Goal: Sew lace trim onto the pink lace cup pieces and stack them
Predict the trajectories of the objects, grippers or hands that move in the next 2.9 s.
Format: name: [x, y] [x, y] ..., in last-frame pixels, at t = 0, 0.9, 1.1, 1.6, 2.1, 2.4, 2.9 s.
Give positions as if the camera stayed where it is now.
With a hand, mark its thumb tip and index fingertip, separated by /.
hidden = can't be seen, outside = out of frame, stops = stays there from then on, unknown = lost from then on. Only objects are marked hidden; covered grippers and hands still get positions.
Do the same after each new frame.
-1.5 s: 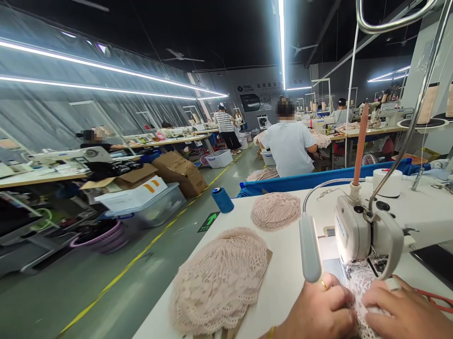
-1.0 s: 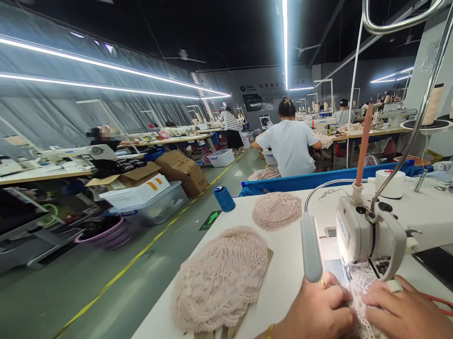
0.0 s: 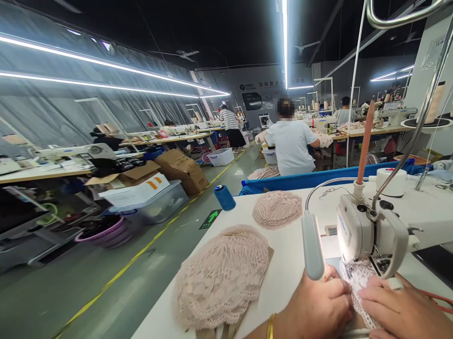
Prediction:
pink lace cup piece: [360, 287] [359, 280] [358, 280] [355, 278] [329, 272] [332, 273] [334, 277]
left hand: [353, 305]/[346, 309] [350, 294]/[348, 296] [348, 288]/[347, 290] [351, 292]/[339, 270] [357, 335]/[342, 310] [348, 309]/[336, 312] [354, 307]/[348, 308]
right hand: [371, 326]/[361, 306] [368, 304]/[355, 291] [368, 299]/[353, 281] [371, 296]/[353, 283] [372, 303]/[353, 293] [375, 309]/[361, 312] [384, 306]/[366, 308]

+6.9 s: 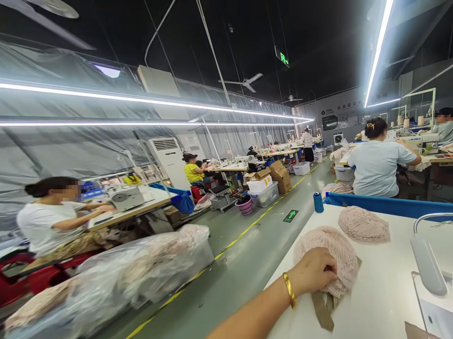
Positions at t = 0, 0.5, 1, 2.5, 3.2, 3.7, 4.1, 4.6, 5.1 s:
pink lace cup piece: [328, 259] [368, 309] outside outside outside outside outside outside outside

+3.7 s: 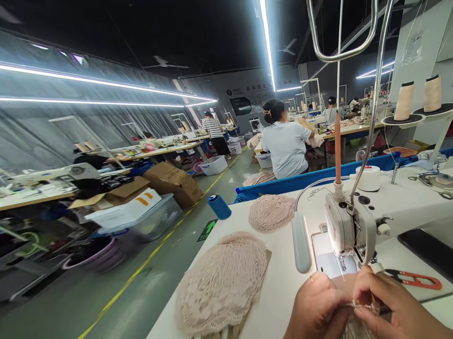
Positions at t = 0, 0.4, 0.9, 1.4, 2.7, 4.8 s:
left hand: [347, 305]/[352, 305] [352, 308]/[349, 307] [349, 306]/[353, 313] [355, 319]/[359, 314] [353, 314]/[359, 312] [351, 320]/[356, 317]
right hand: [355, 303]/[361, 313] [361, 303]/[364, 315] [364, 316]/[364, 323] [362, 313]/[366, 326] [367, 314]/[359, 323] unknown

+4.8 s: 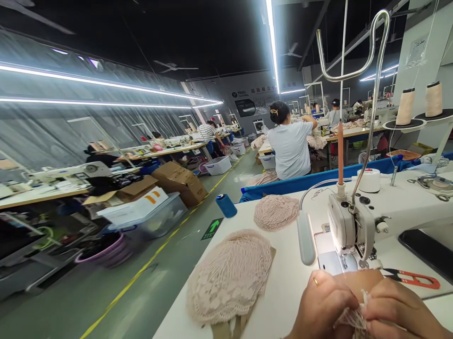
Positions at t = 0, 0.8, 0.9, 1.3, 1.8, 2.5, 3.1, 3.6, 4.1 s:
pink lace cup piece: [355, 318] [360, 325] [361, 325] [360, 306] [358, 301] [359, 293] [357, 286] [346, 273] [343, 271]

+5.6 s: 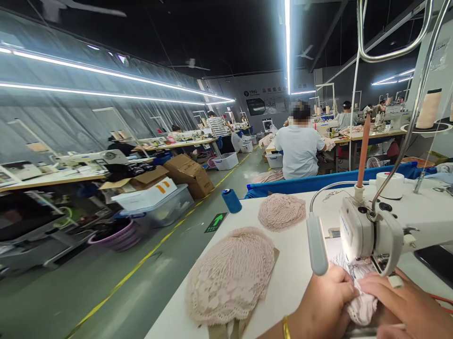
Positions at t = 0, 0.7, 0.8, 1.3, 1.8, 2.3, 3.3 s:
pink lace cup piece: [360, 290] [356, 278] [358, 279] [356, 279] [355, 282] [358, 286] [351, 268]
left hand: [351, 305]/[359, 303] [359, 283]/[348, 305] [356, 280]/[349, 302] [350, 292]/[359, 296] [361, 310]/[360, 303] [362, 338]/[358, 337] [354, 299]/[357, 299]
right hand: [373, 321]/[361, 291] [374, 294]/[359, 280] [368, 299]/[359, 278] [375, 285]/[359, 276] [373, 289]/[365, 291] outside/[378, 337] [375, 299]/[362, 294]

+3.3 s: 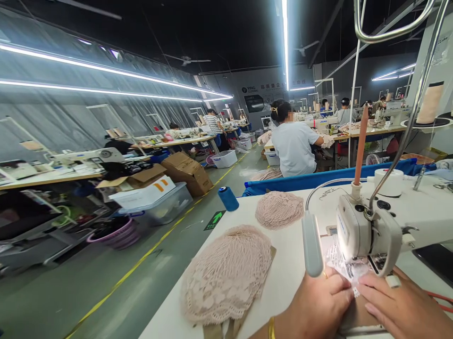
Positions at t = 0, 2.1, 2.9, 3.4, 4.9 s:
pink lace cup piece: [348, 266] [367, 306] [361, 302] [359, 295] [351, 268]
left hand: [351, 299]/[354, 298] [345, 302]/[344, 305] [351, 305]/[349, 301] [358, 320]/[351, 311] [350, 305]/[352, 304]

